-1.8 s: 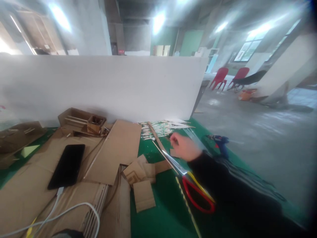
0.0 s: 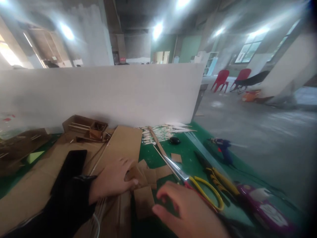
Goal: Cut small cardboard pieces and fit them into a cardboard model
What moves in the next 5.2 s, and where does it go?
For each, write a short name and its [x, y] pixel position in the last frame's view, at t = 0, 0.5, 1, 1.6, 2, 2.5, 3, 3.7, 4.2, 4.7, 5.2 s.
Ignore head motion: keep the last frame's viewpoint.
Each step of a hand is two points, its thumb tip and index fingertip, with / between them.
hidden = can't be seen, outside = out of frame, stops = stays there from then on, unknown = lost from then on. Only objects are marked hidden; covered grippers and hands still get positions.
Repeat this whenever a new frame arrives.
stack of small cardboard squares: [142, 182] [145, 186] [152, 180] [155, 191] [156, 195] [158, 194] [159, 197] [159, 196] [159, 198] [159, 199] [177, 178]
left hand: [135, 179]/[136, 162] [141, 182]/[142, 174] [149, 183]/[150, 170] [156, 209]/[153, 178] [151, 204]/[151, 183] [155, 204]/[156, 189] [153, 206]/[155, 189] [153, 203]/[153, 196] [151, 202]/[152, 198] [152, 201]/[152, 199] [139, 176]/[140, 163]

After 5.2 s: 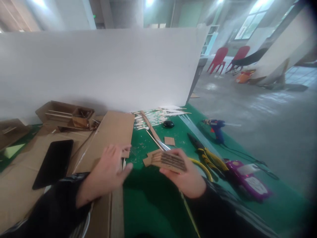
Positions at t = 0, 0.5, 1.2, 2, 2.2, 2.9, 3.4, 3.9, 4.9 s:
stack of small cardboard squares: [169, 161] [150, 186] stops
left hand: [129, 163]/[130, 149] [148, 204]/[148, 176] [144, 195]/[150, 174] [142, 193]/[147, 173] [141, 192]/[145, 169] [141, 190]/[144, 181] [140, 189]/[143, 181] [140, 190]/[143, 181] [143, 191]/[147, 180]
right hand: [160, 169]/[164, 157] [151, 189]/[150, 182] [156, 192]/[149, 182] [158, 192]/[148, 182] [158, 192]/[147, 178] [153, 192]/[151, 182] [153, 192]/[151, 182] [154, 192]/[151, 182] [153, 196]/[150, 178]

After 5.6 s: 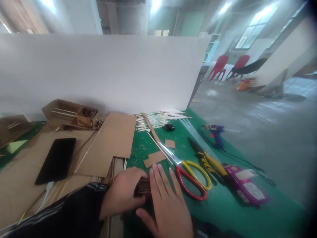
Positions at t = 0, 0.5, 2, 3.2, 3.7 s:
stack of small cardboard squares: [145, 187] [139, 186] [148, 185] [150, 185] [151, 184]
right hand: [137, 205]/[147, 173] [128, 214]/[138, 180] [162, 192]/[151, 168] [154, 190]/[148, 178] [155, 190]/[152, 182]

